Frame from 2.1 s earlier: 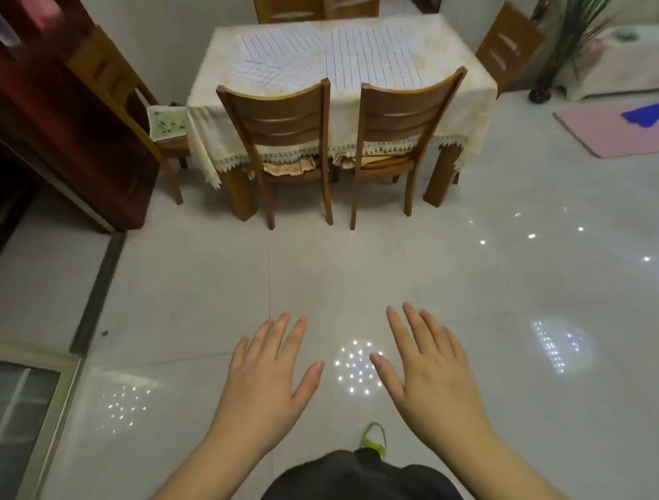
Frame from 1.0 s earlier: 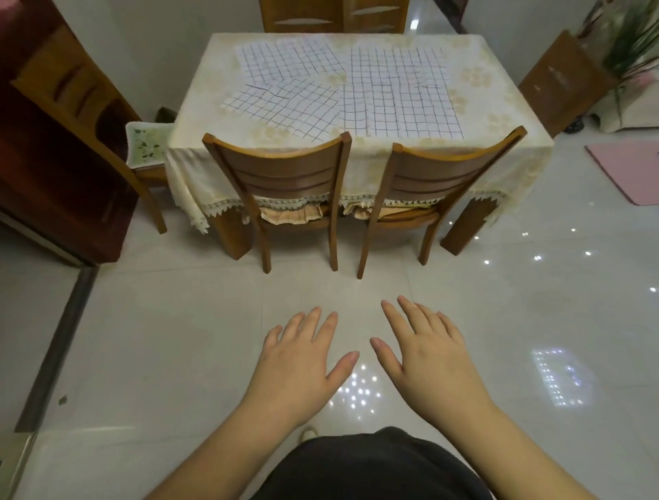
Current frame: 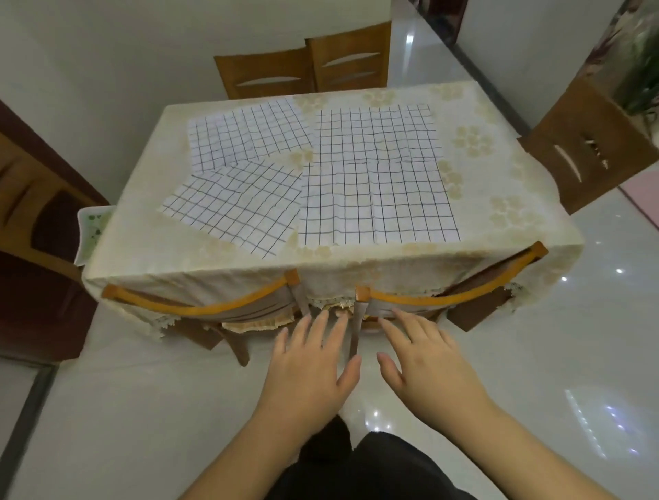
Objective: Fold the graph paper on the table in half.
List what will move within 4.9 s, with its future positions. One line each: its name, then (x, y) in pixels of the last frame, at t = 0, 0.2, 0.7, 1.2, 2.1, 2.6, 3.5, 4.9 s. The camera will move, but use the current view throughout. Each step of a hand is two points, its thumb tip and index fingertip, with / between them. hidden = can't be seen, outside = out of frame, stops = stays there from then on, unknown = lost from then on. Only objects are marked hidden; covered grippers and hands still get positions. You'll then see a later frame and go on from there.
white graph paper sheet: (378, 201) (378, 201) (378, 201) (378, 201) (376, 201) (382, 212) (377, 154) (371, 222)
left hand: (359, 353)/(347, 306) (351, 282)/(341, 258) (350, 205)/(343, 196) (371, 193)/(366, 182) (355, 204)/(355, 195) (360, 190)/(379, 183) (343, 103)/(344, 110) (312, 232)/(301, 237)
right hand: (382, 357)/(389, 334) (376, 287)/(384, 272) (377, 213)/(387, 205) (374, 206)/(381, 205) (377, 212)/(378, 215) (392, 227)/(391, 219) (444, 149)/(433, 136) (377, 252)/(376, 235)

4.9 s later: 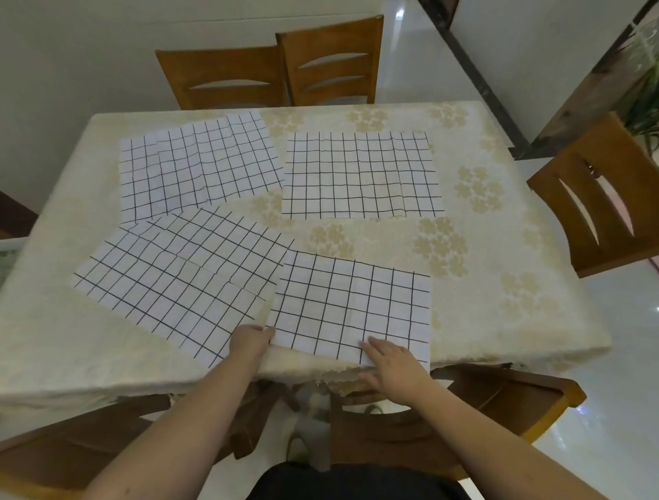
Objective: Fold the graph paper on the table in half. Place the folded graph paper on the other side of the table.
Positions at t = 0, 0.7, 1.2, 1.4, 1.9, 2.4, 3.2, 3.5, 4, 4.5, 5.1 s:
white graph paper sheet: (352, 307) (384, 313) (396, 318) (396, 321) (395, 321) (395, 317) (390, 329) (391, 323) (396, 324) (376, 340) (380, 387)
left hand: (274, 327)/(261, 328) (353, 331)/(350, 320) (395, 352)/(390, 341) (365, 322)/(360, 315) (359, 309)/(348, 308) (363, 309)/(355, 305) (352, 296)/(354, 294) (357, 314)/(358, 311) (358, 310)/(355, 311) (332, 321)/(336, 328) (331, 359)/(336, 363)
right hand: (360, 370)/(359, 336) (372, 361)/(370, 333) (450, 346)/(442, 327) (448, 337)/(444, 323) (434, 319)/(439, 316) (426, 316)/(424, 315) (434, 300)/(424, 303) (422, 315)/(418, 313) (433, 311)/(426, 322) (412, 337)/(415, 352) (431, 389)/(428, 389)

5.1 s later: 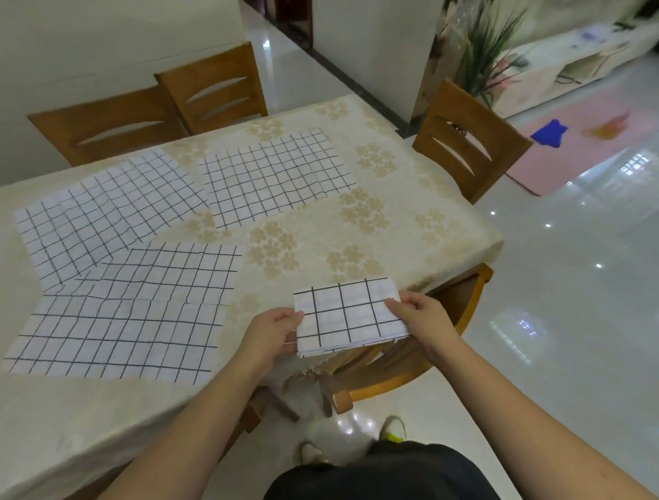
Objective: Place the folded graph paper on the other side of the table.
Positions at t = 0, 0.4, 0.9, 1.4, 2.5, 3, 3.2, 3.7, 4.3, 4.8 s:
white graph paper sheet: (348, 315) (405, 313) (560, 330) (607, 306) (653, 184) (612, 127) (601, 105) (558, 85) (505, 60) (441, 47)
left hand: (302, 313)/(308, 316) (352, 299)/(359, 305) (506, 311)/(507, 321) (565, 280)/(560, 278) (619, 171)/(614, 173) (586, 116)/(581, 121) (573, 97)/(570, 100) (535, 84)/(533, 87) (491, 63)/(491, 65) (430, 51)/(430, 54)
right hand: (386, 300)/(385, 303) (448, 303)/(445, 307) (612, 332)/(604, 333) (656, 324)/(648, 320) outside (643, 127)/(636, 130) (630, 102)/(625, 104) (579, 78)/(575, 79) (513, 52)/(511, 53) (446, 37)/(443, 39)

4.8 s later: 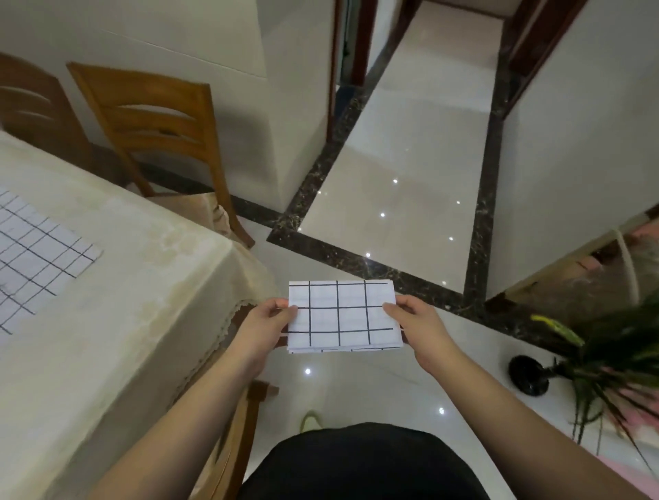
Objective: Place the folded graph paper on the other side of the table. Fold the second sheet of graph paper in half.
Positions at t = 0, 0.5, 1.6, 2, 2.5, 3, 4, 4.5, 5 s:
white graph paper sheet: (343, 315) (303, 236) (176, 222) (155, 244) (157, 247) (167, 256) stops
white graph paper sheet: (31, 258) (31, 258) (31, 258) (31, 258) (31, 258) (31, 258) (31, 258) (31, 258) outside
left hand: (296, 306)/(300, 311) (265, 244)/(269, 249) (163, 252)/(169, 255) (170, 264)/(173, 264) (173, 263)/(175, 268) (183, 245)/(160, 271) (95, 257)/(82, 263) (44, 254)/(34, 263) (26, 259)/(14, 269)
right hand: (385, 305)/(382, 302) (330, 210)/(326, 210) (167, 187)/(164, 189) (125, 218)/(122, 221) (122, 226)/(117, 232) (164, 240)/(146, 257) (82, 205)/(70, 208) (30, 212)/(19, 214) (7, 234)/(7, 231)

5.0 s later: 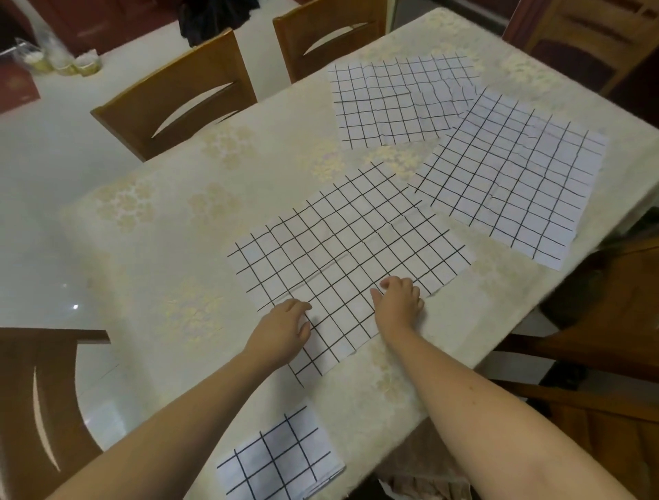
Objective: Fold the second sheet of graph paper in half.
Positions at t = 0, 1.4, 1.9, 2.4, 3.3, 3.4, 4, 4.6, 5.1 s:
white graph paper sheet: (348, 268) (394, 314) (344, 305) (290, 283) (300, 333) (296, 330) (297, 326) stops
left hand: (307, 319)/(309, 303) (368, 286)/(366, 281) (288, 242)/(285, 238) (174, 246)/(181, 239) (216, 366)/(214, 344) (213, 362)/(211, 337) (200, 323)/(201, 328) (254, 373)/(261, 379) (276, 371)/(280, 375)
right hand: (374, 287)/(382, 285) (437, 334)/(435, 323) (439, 293)/(435, 288) (400, 316)/(388, 310) (345, 386)/(343, 365) (342, 379)/(339, 358) (325, 284)/(320, 279) (314, 257)/(321, 262) (310, 255)/(320, 268)

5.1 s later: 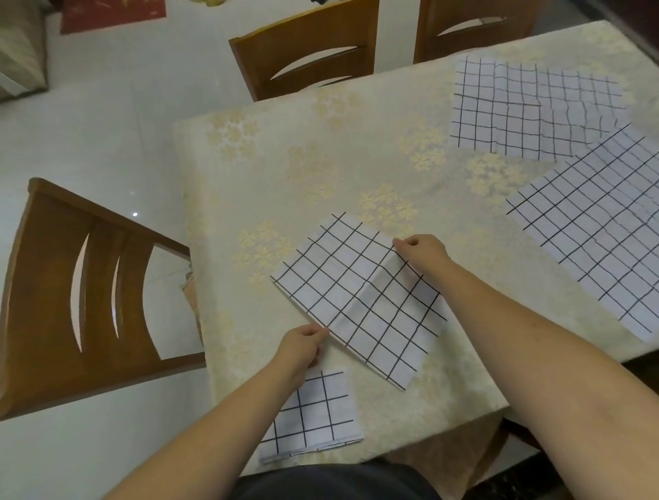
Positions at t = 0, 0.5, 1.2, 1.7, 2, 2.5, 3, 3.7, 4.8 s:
white graph paper sheet: (360, 297) (366, 271) (373, 284) (365, 289) (350, 292) (350, 292) (357, 293) (363, 284) (347, 303)
left hand: (327, 331)/(330, 336) (304, 252)/(307, 257) (318, 286)/(319, 294) (299, 303)/(300, 297) (285, 277)/(289, 274) (308, 334)/(317, 335) (327, 319)/(332, 325) (322, 278)/(325, 286) (308, 310)/(304, 308)
right hand: (392, 237)/(396, 252) (426, 210)/(424, 218) (419, 332)/(419, 333) (417, 325)/(415, 326) (405, 290)/(402, 286) (375, 260)/(381, 258) (378, 258)/(385, 270) (402, 247)/(399, 258) (383, 319)/(386, 313)

